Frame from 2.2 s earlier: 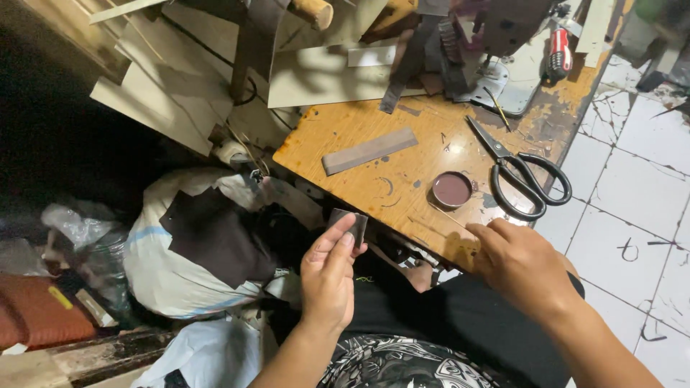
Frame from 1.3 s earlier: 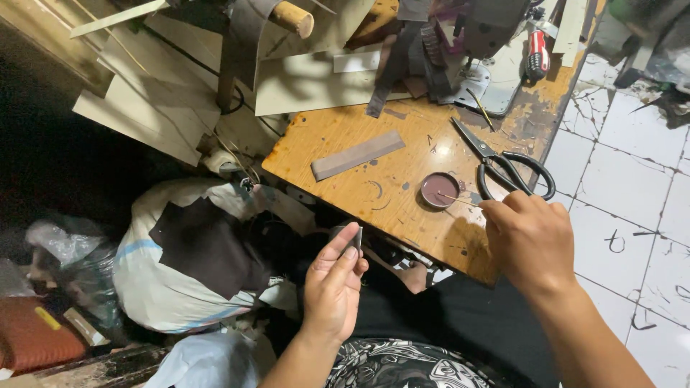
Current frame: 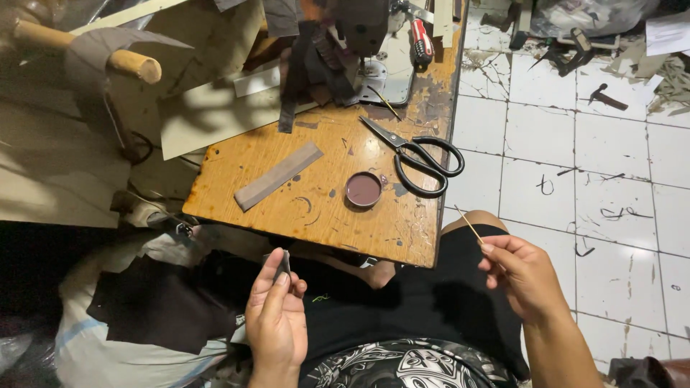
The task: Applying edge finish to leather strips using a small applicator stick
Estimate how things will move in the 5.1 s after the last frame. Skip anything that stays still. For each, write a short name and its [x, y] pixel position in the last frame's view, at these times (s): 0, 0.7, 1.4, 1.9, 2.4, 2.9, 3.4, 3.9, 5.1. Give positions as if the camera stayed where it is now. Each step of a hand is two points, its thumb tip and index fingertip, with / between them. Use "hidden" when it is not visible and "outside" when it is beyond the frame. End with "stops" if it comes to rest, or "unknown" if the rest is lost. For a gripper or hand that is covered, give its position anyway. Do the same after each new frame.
dark brown leather strip: [285, 264] [303, 262] [295, 266] [291, 268] [294, 266] [292, 268] [294, 267] [301, 272] [306, 276]
thin wooden applicator stick: [470, 226] [443, 235] hidden hidden [387, 198] [386, 201] [380, 211] [338, 280] [335, 280]
left hand: [284, 277]/[279, 252] [304, 275]/[299, 253] [298, 278]/[294, 258] [293, 281]/[293, 262] [297, 282]/[293, 257] [297, 283]/[290, 257] [295, 282]/[291, 253] [302, 290]/[298, 256] [305, 296]/[301, 261]
right hand: [483, 247]/[480, 245] [458, 238]/[452, 243] unknown

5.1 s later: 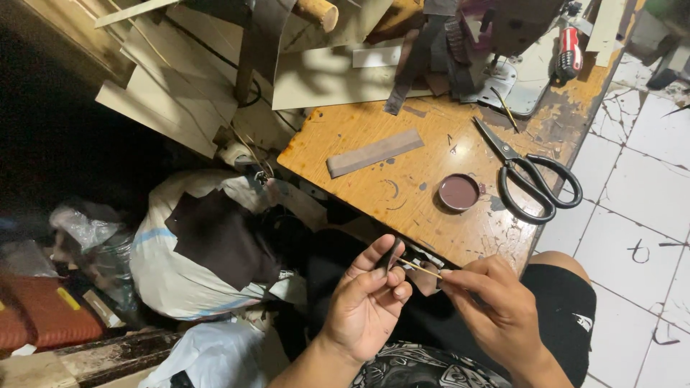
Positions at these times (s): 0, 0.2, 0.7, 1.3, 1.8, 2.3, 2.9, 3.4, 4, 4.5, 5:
dark brown leather strip: [390, 254] [389, 255] [391, 257] [390, 259] [392, 261] [397, 264] [399, 267] [394, 264] [389, 261] stops
thin wooden applicator stick: [420, 268] [425, 263] [420, 269] [421, 267] [422, 269] [429, 265] [431, 261] [416, 282] [420, 284] [425, 289] [427, 278]
left hand: [386, 273]/[389, 239] [384, 275]/[387, 239] [386, 275]/[389, 242] [386, 279]/[389, 243] [385, 279]/[391, 244] [390, 283]/[396, 248] [392, 286]/[398, 250] [390, 283]/[395, 248] [386, 280]/[390, 245] stops
right hand: [449, 287]/[445, 274] [450, 285]/[448, 271] [444, 289]/[441, 275] [444, 288]/[440, 275] [445, 288]/[440, 273] [448, 284]/[447, 274] [446, 283]/[449, 275] [438, 294]/[437, 285] [448, 296]/[445, 285] [457, 296]/[454, 290] [460, 288]/[458, 283]

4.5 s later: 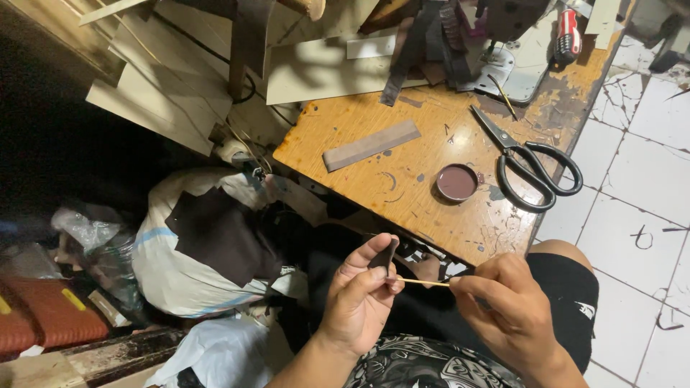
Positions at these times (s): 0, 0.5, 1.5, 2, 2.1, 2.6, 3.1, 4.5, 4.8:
dark brown leather strip: [385, 255] [386, 257] [375, 253] [359, 245] [351, 221] [358, 227] [368, 222] [387, 224] [387, 225]
thin wooden applicator stick: [424, 282] [425, 272] [488, 201] [483, 199] [483, 199] [484, 200] [488, 203] [417, 283] [414, 287]
left hand: [382, 272]/[386, 238] [385, 272]/[389, 239] [394, 278]/[392, 269] [365, 262]/[362, 236] [363, 262]/[357, 230] [368, 259]/[355, 219] [366, 258]/[365, 211] [377, 268]/[382, 216] [377, 267]/[384, 218]
right hand: [456, 289]/[453, 283] [458, 281]/[457, 276] [513, 226]/[516, 218] [507, 216]/[508, 212] [506, 217]/[508, 212] [502, 218]/[507, 212] [517, 229]/[514, 222] [448, 298]/[444, 284] [450, 297]/[445, 288]

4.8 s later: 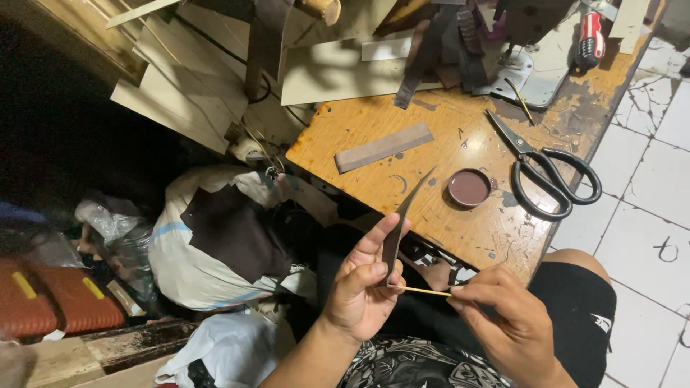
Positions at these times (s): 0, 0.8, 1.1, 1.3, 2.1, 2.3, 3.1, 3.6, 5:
dark brown leather strip: [397, 226] [400, 230] [400, 232] [399, 229] [392, 229] [392, 228] [385, 226] [380, 222] [397, 230]
thin wooden applicator stick: [423, 290] [422, 292] [423, 291] [423, 285] [425, 281] [425, 275] [498, 208] [496, 205] [438, 275]
left hand: [386, 268]/[394, 220] [388, 272]/[397, 222] [389, 272]/[398, 223] [388, 274]/[396, 222] [384, 272]/[389, 220] [383, 271]/[390, 220] [377, 263]/[382, 216] [375, 260]/[378, 216] [385, 272]/[396, 219]
right hand: [458, 301]/[454, 292] [453, 300]/[452, 295] [451, 298]/[453, 294] [451, 295]/[454, 289] [457, 297]/[456, 285] [458, 295]/[456, 282] [523, 233]/[523, 228] [520, 225]/[522, 220] [473, 298]/[472, 281]

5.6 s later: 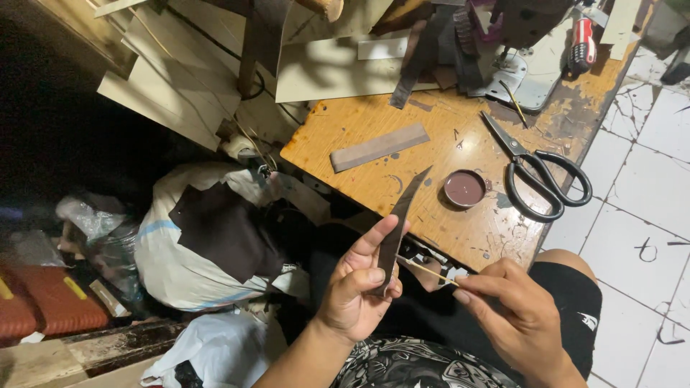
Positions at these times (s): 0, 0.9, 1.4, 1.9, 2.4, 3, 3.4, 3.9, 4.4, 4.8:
dark brown leather strip: [395, 231] [396, 237] [397, 237] [397, 238] [385, 245] [382, 244] [387, 245] [392, 250] [391, 256] [390, 260]
thin wooden applicator stick: [428, 271] [428, 270] [431, 264] [430, 262] [490, 201] [490, 206] [488, 228] [435, 269] [430, 275] [429, 275]
left hand: [383, 274]/[394, 221] [383, 282]/[396, 227] [384, 285]/[396, 228] [382, 285]/[394, 230] [382, 265]/[382, 227] [376, 262]/[378, 222] [379, 262]/[384, 220] [382, 269]/[389, 226] [381, 274]/[390, 228] [380, 280]/[391, 231]
right hand: [459, 296]/[458, 280] [460, 295]/[460, 279] [457, 290]/[456, 276] [460, 283]/[459, 272] [516, 223]/[517, 219] [520, 230]/[524, 225] [515, 251]/[514, 240] [472, 288]/[470, 273] [464, 294]/[461, 279] [463, 292]/[459, 278]

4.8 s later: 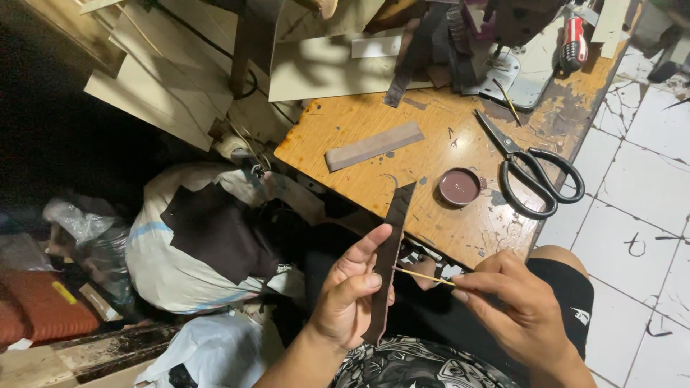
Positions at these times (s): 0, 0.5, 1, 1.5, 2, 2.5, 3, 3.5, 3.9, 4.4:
dark brown leather strip: [387, 261] [387, 262] [389, 262] [386, 253] [361, 240] [375, 259] [391, 264] [338, 248] [353, 237] [347, 245]
thin wooden applicator stick: [426, 276] [430, 267] [430, 269] [433, 292] [483, 243] [415, 287] [410, 276] [563, 282] [544, 269] [534, 287]
left hand: [377, 281]/[387, 232] [377, 281]/[387, 231] [378, 281]/[389, 231] [380, 269]/[372, 215] [376, 246]/[373, 235] [393, 262]/[390, 259] [401, 272]/[397, 266] [352, 251]/[347, 253] [358, 248]/[353, 254] [341, 252]/[335, 278]
right hand: [460, 292]/[456, 278] [464, 288]/[461, 275] [461, 294]/[458, 280] [465, 310]/[460, 298] [492, 279]/[496, 276] [425, 314]/[422, 322] [421, 311]/[423, 318] [531, 303]/[524, 307] [535, 285]/[533, 287] [534, 293]/[527, 298]

